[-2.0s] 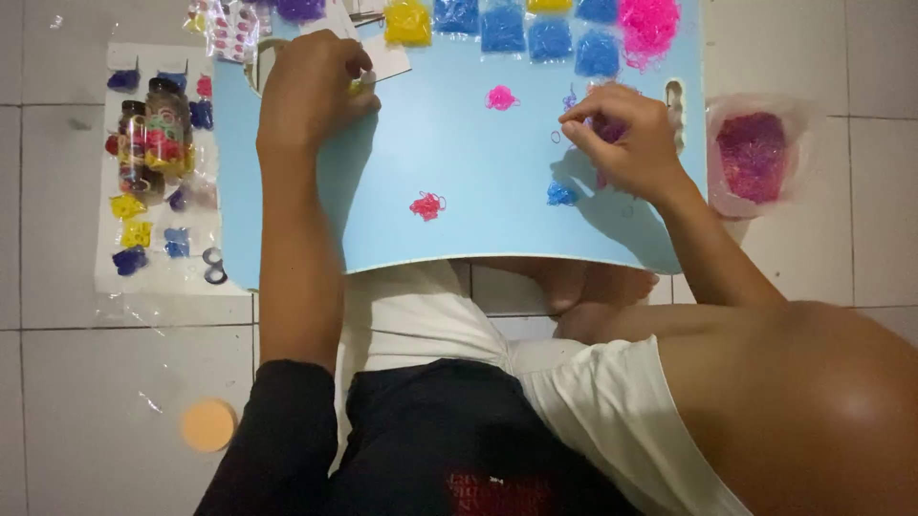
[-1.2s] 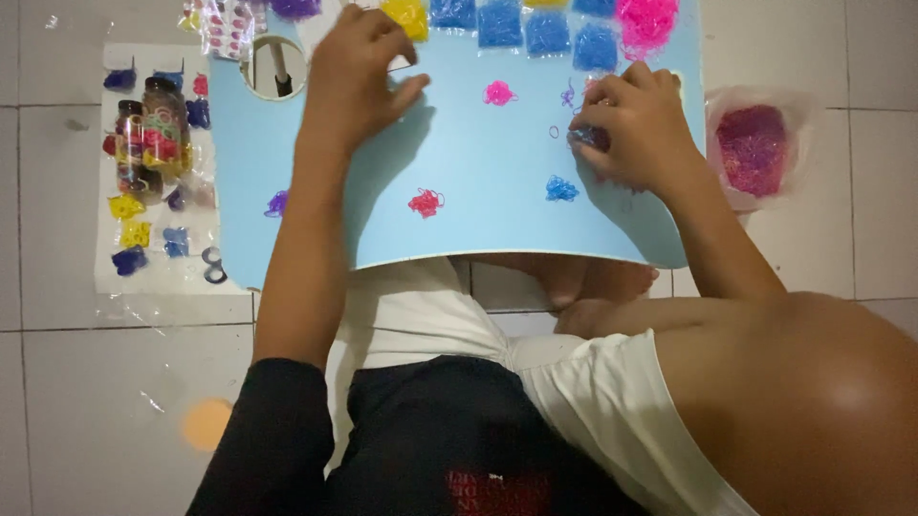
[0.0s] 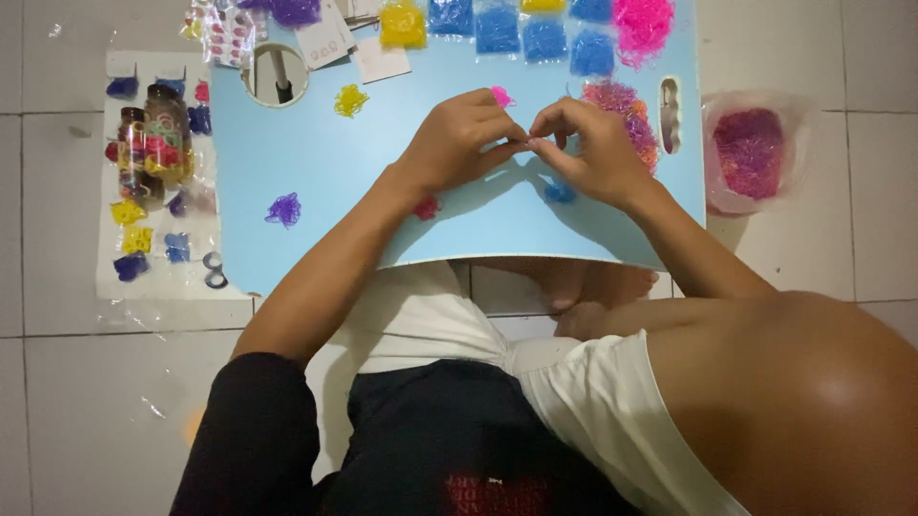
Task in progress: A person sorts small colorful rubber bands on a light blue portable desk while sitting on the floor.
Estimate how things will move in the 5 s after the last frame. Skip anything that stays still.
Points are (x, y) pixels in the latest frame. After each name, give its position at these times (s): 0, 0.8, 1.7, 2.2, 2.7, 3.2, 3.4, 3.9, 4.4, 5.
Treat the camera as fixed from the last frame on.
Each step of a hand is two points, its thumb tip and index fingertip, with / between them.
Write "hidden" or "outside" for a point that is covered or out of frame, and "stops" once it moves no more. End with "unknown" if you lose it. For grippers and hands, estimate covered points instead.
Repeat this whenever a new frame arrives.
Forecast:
small pink rubber band: (528, 140) (497, 92) hidden hidden hidden hidden hidden hidden hidden hidden
left hand: (517, 146)/(517, 141) (491, 89)/(498, 78) (491, 117)/(483, 109) (492, 121)/(488, 113) (497, 124)/(494, 108) (500, 127)/(519, 76) (500, 129)/(520, 81) (498, 132)/(516, 89) (498, 125)/(494, 108) (497, 125)/(494, 109)
right hand: (535, 147)/(538, 135) (596, 102)/(596, 84) (586, 121)/(585, 107) (586, 119)/(585, 105) (552, 143)/(547, 134) (557, 132)/(558, 129) (578, 111)/(572, 102) (573, 123)/(576, 114) (603, 107)/(600, 92) (590, 148)/(588, 132)

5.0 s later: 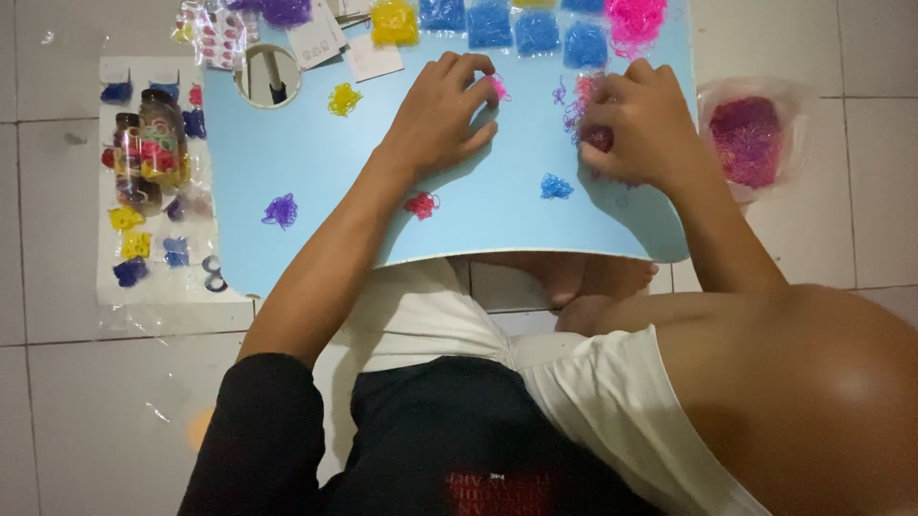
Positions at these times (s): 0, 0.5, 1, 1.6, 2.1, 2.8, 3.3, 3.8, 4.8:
right hand: (585, 140)/(583, 124) (566, 145)/(568, 129) (569, 167)/(565, 158) (556, 206)/(546, 184) (641, 128)/(625, 111) (637, 175)/(648, 163) (647, 170)/(629, 150) (634, 168)/(623, 155) (604, 176)/(599, 172)

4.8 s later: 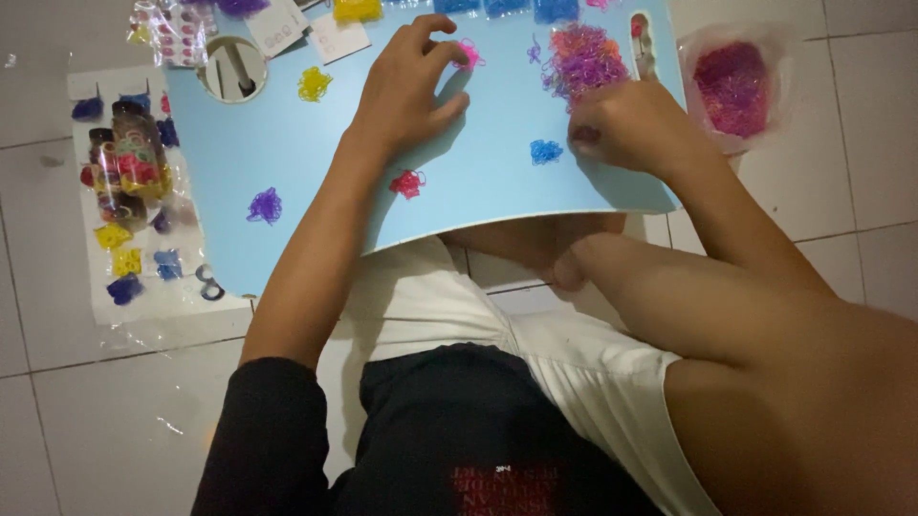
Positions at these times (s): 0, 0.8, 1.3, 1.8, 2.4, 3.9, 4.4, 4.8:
packet of blue rubber bands: (555, 7) (555, 7) (555, 7) (555, 7) (555, 7) (555, 7) (555, 7) outside
small red rubber band: hidden (554, 89) (512, 94) (428, 98) (405, 171) hidden hidden hidden
left hand: (460, 94)/(463, 63) (476, 83)/(484, 59) (505, 95)/(505, 89) (416, 95)/(408, 95) (394, 173)/(392, 169) (420, 182)/(407, 169) stops
right hand: (586, 139)/(581, 136) (563, 91)/(557, 83) (516, 101)/(524, 81) (521, 92)/(525, 72) (535, 85)/(538, 73) (526, 31)/(517, 26) (529, 19)/(525, 28) (530, 26)/(536, 18)

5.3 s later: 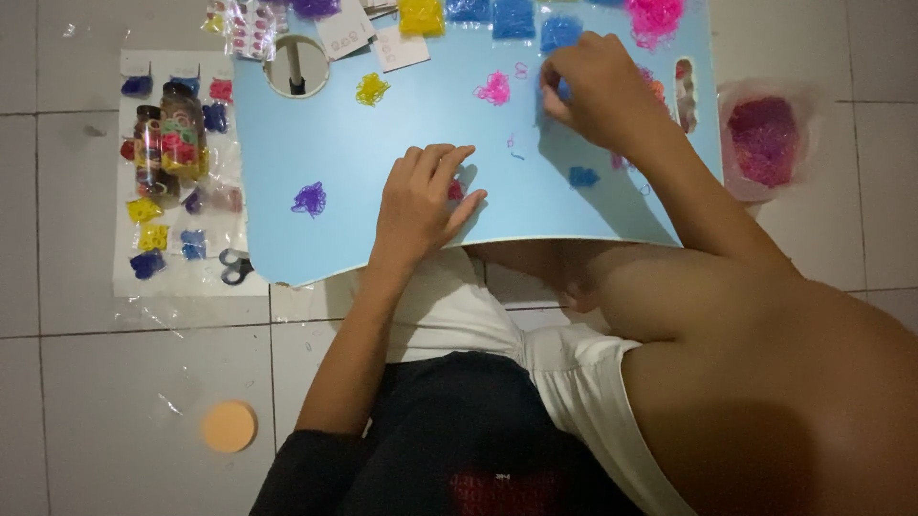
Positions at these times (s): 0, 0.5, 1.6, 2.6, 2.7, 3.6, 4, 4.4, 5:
packet of blue rubber bands: (556, 89) (560, 85) (560, 65) stops
packet of blue rubber bands: (559, 33) (559, 33) (562, 34) (579, 28) (581, 28) (585, 31) (589, 36) (597, 33) (593, 11)
left hand: (479, 191)/(470, 148) (474, 190)/(467, 151) (472, 181)/(471, 184) stops
right hand: (550, 91)/(552, 85) (550, 90)/(550, 84) (560, 83)/(574, 29) unknown

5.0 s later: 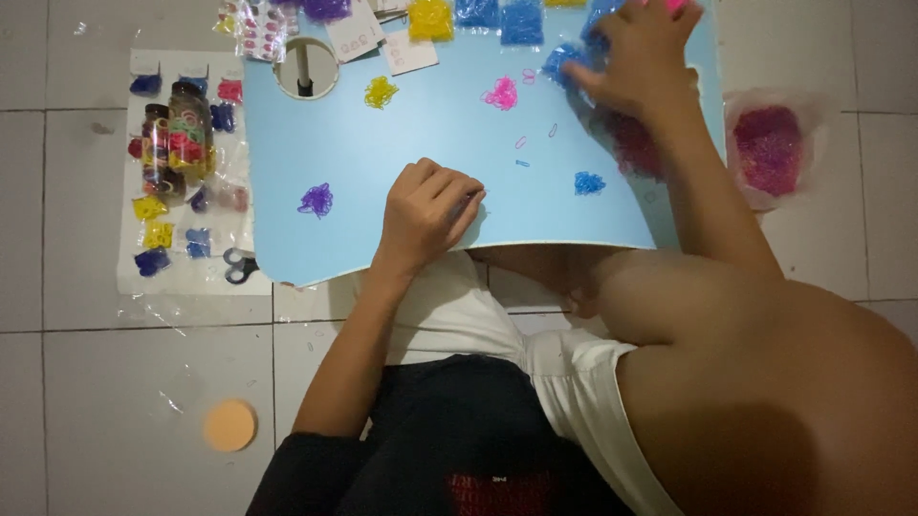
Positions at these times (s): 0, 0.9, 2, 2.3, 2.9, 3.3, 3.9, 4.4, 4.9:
packet of blue rubber bands: (565, 64) (573, 32) stops
small purple rubber band: hidden hidden (416, 157) (327, 187) hidden hidden hidden hidden hidden
left hand: (476, 188)/(475, 190) (469, 187)/(470, 186) (411, 167)/(406, 159) (325, 200)/(324, 190) (345, 209)/(318, 178) (375, 168)/(355, 140) (493, 102)/(499, 74) (487, 103)/(492, 86) (489, 102)/(491, 88)
right hand: (568, 70)/(596, 29) (549, 81)/(548, 72) (517, 107)/(519, 98) (524, 117)/(527, 103) (554, 102)/(548, 92) (616, 105)/(607, 89) (589, 94)/(589, 94) (602, 134)/(601, 113) (604, 111)/(602, 106)

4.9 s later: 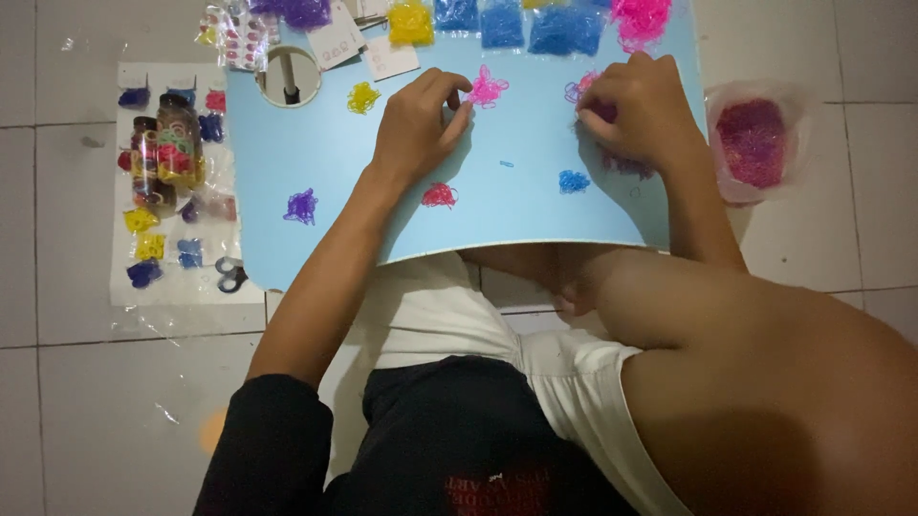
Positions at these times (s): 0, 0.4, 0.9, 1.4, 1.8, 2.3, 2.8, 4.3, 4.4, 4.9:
left hand: (468, 104)/(470, 89) (468, 106)/(471, 91) (476, 110)/(480, 100) (477, 111)/(480, 102) (477, 114)/(481, 103) (476, 114)/(482, 105) (477, 115)/(482, 105) (501, 124)/(497, 119) (504, 127)/(497, 121) (455, 91)/(452, 96)
right hand: (584, 109)/(582, 104) (588, 93)/(591, 84) (584, 95)/(588, 86) (590, 93)/(597, 84) (591, 97)/(602, 92) (599, 88)/(604, 81) (597, 90)/(602, 82) (513, 123)/(511, 115) (510, 125)/(508, 120) (524, 126)/(514, 115)

